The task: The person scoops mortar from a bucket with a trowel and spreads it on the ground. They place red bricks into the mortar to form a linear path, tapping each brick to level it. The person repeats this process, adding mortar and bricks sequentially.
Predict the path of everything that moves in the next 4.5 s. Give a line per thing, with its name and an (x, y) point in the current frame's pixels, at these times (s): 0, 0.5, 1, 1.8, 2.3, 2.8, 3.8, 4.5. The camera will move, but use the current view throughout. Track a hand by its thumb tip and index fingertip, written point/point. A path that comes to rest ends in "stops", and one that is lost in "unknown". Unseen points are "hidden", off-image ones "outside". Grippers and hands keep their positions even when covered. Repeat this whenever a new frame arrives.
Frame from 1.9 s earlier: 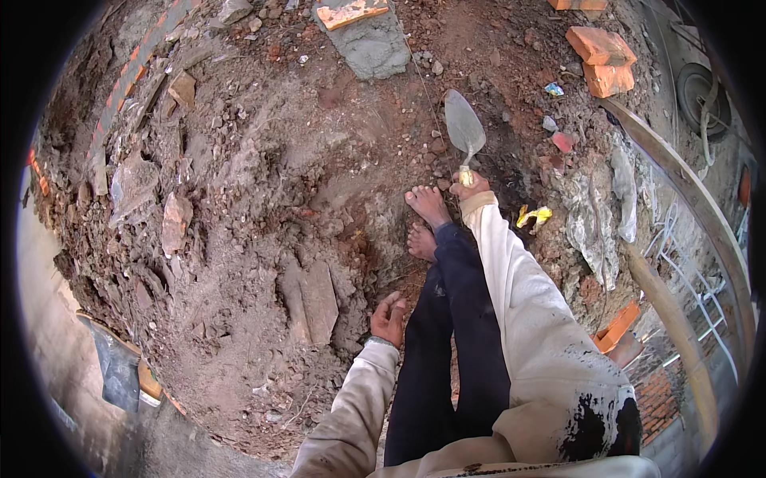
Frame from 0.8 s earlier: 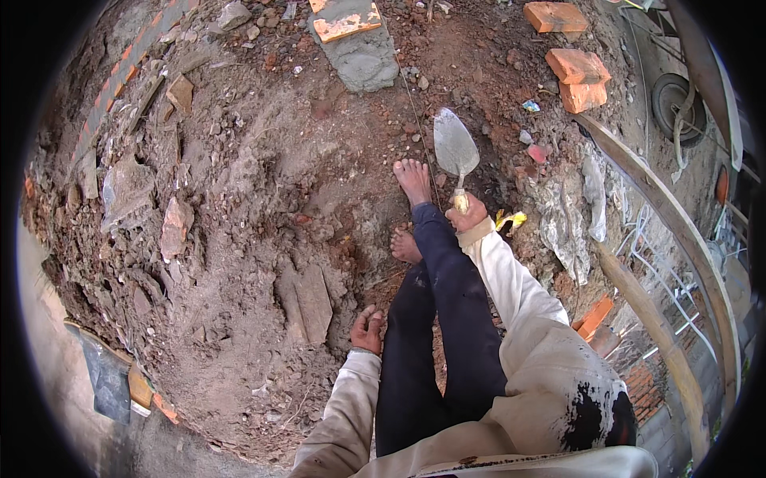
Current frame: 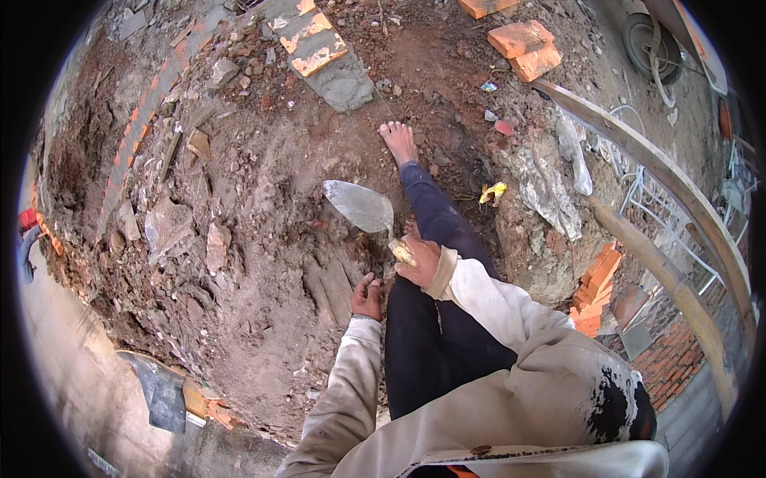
steel trowel with wooden handle: (373, 215) (378, 237) (361, 246) (328, 184) (340, 174) (327, 173) (312, 148) (364, 73)
red brick: (521, 37) (521, 37) (521, 37) (535, 39) (323, 79) (335, 81) (329, 71) (337, 76)
left hand: (376, 282)/(373, 274) (368, 282)/(387, 276) (380, 266)/(378, 274) (354, 206)/(355, 215) (362, 191)/(364, 199) (348, 187)/(351, 195) (327, 163)/(335, 169) (334, 86)/(320, 98)
right hand: (399, 268)/(404, 245) (393, 288)/(399, 269) (487, 110)/(503, 100) (530, 37)/(536, 46) (346, 90)/(314, 75) (349, 89)/(324, 88) (340, 95)/(327, 82) (374, 113)/(381, 94)

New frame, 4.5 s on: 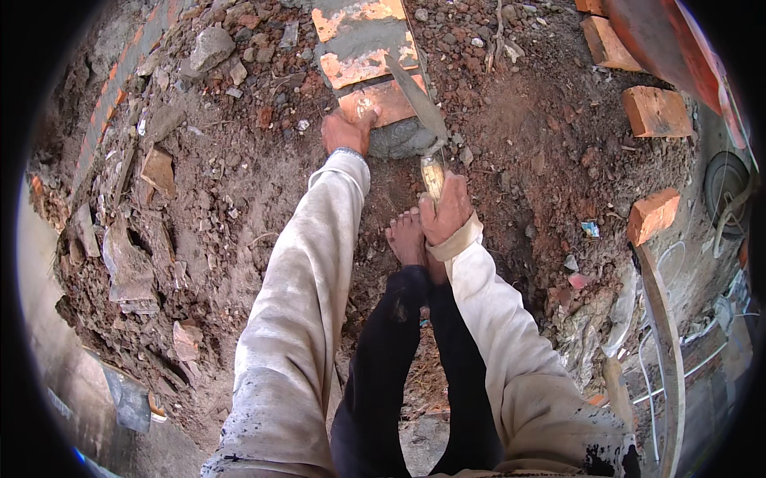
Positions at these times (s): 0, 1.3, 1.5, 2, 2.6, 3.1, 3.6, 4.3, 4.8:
steel trowel with wooden handle: (430, 119) (427, 114) (425, 95) (420, 64) (414, 63) (434, 136) (443, 130) (428, 117) (409, 125)
left hand: (373, 112)/(348, 120) (376, 112)/(347, 123) (349, 81)/(318, 91) (349, 69)/(317, 86) (349, 79)/(321, 94) (374, 126)/(351, 133) (366, 110)/(337, 134) (374, 109)/(337, 130) (365, 106)/(333, 130)
right hand: (425, 195)/(444, 166) (404, 179)/(418, 170) (397, 168)/(410, 159) (389, 136)/(402, 129) (392, 146)/(406, 129) (403, 191)/(417, 179) (404, 198)/(419, 182) (398, 170)/(410, 169) (389, 188)/(403, 182)

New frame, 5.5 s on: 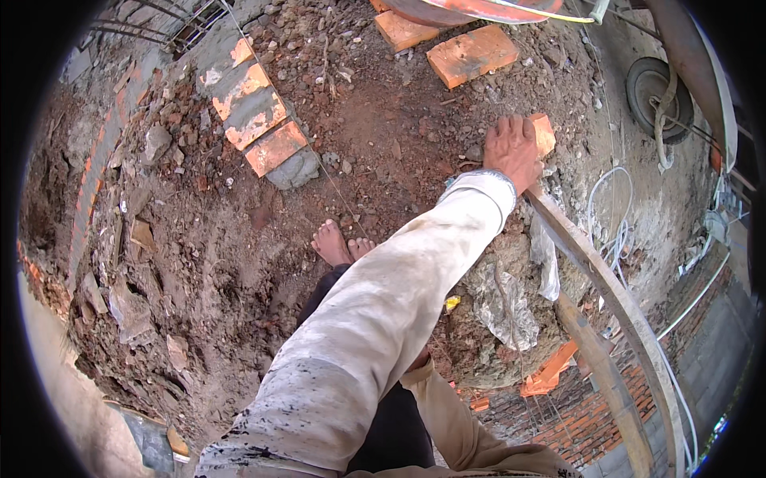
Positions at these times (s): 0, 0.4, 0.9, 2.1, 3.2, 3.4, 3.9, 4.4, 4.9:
steel trowel with wooden handle: (409, 283) (412, 285) (416, 288) (366, 218) outside outside outside (304, 216) (335, 207)
red brick with mortar-stained side: (530, 141) (512, 147) (295, 197) (301, 176) (263, 332) (274, 327) (281, 347) (323, 362) (323, 361)
left hand: (526, 159)/(514, 128) (521, 165)/(490, 127) (301, 219)/(282, 189) (303, 200)/(287, 169) (257, 342)/(260, 326) (263, 341)/(264, 323) (274, 363)/(281, 347) (314, 377)/(322, 358) (312, 374)/(323, 356)
right hand: (389, 338)/(394, 335) (395, 359)/(399, 357) (409, 346)/(411, 346) (356, 286)/(367, 271) outside outside (530, 34)/(527, 24) (337, 220)/(339, 232) (360, 236)/(368, 220)

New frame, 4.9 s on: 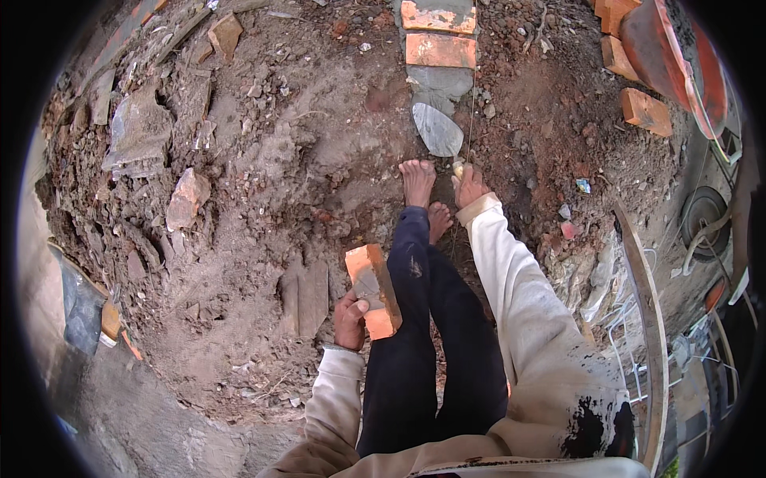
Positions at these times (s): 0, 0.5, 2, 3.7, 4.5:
steel trowel with wooden handle: (444, 140) (447, 130) (461, 139) (460, 146) (466, 140)
red brick with mortar-stained side: (373, 290) (379, 284) (386, 230) (379, 235) (393, 229)
left hand: (362, 302)/(372, 285) (369, 294)/(377, 277) (385, 244)/(376, 219) (376, 248)/(366, 223) (389, 241)/(381, 216)
right hand: (455, 180)/(468, 170) (452, 167)/(466, 162) (458, 165)/(472, 168) (466, 172)/(455, 182) (484, 165)/(475, 173)

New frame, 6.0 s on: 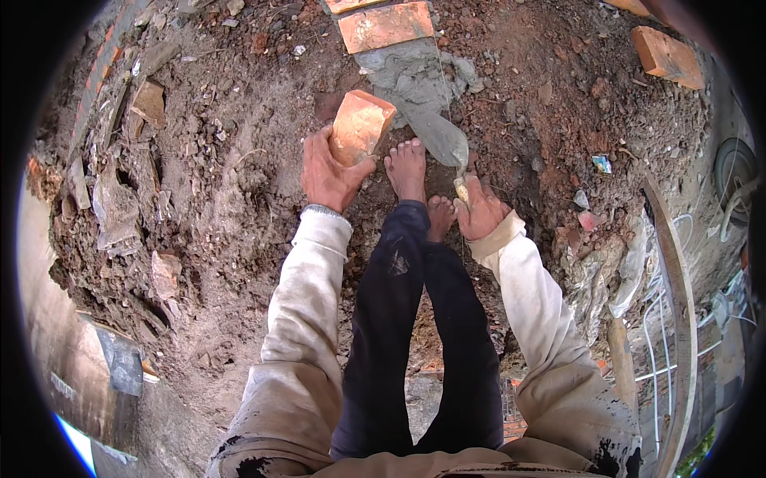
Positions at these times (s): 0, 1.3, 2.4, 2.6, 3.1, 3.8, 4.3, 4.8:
steel trowel with wooden handle: (449, 152) (493, 193) (466, 91) (440, 83) (428, 89) (425, 99) (418, 94) (422, 92)
red brick with mortar-stained side: (358, 128) (404, 79) (402, 75) stops
left hand: (370, 159)/(333, 128) (401, 101)/(400, 59) (397, 95)/(398, 70) (396, 94)/(397, 70) (379, 78)/(362, 78) (373, 82)/(363, 87) stops
right hand: (464, 199)/(472, 174) (492, 246)/(500, 231) (430, 163)/(446, 150) (417, 152)/(429, 143) (405, 166)/(420, 146) (396, 163)/(414, 141) (403, 160)/(419, 142) (416, 158)/(432, 142)

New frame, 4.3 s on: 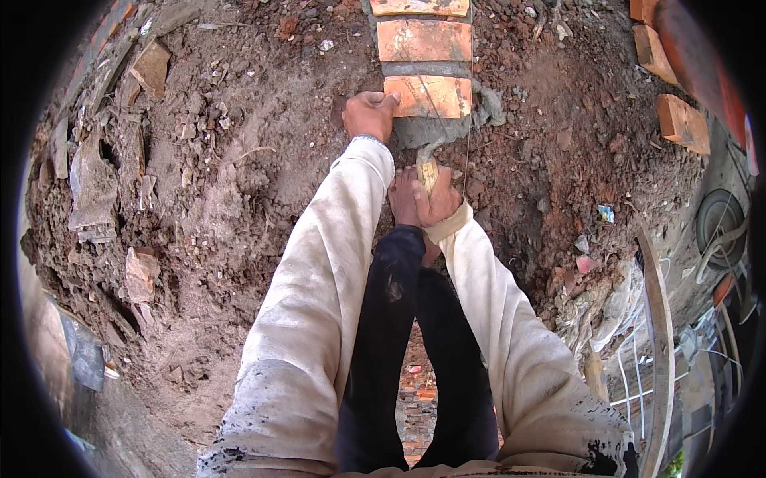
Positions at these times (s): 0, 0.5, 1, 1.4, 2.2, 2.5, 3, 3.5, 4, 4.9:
steel trowel with wooden handle: (439, 117) (442, 116) (451, 112) (463, 127) (451, 131) (523, 138) (556, 182) hidden hidden hidden
left hand: (394, 96)/(380, 98) (397, 95)/(381, 99) (406, 102)/(380, 102) (404, 100)/(379, 101) (402, 102)/(375, 102) (395, 126)/(371, 123) (353, 284)/(342, 273) (323, 328)/(319, 321) (301, 352)/(299, 347) (340, 370)/(335, 365)
right hand: (413, 182)/(430, 166) (426, 182)/(442, 168) (426, 186)/(440, 167) (433, 192)/(446, 175) (432, 195)/(443, 177) (516, 220)/(532, 180) (542, 258)/(566, 218) unknown

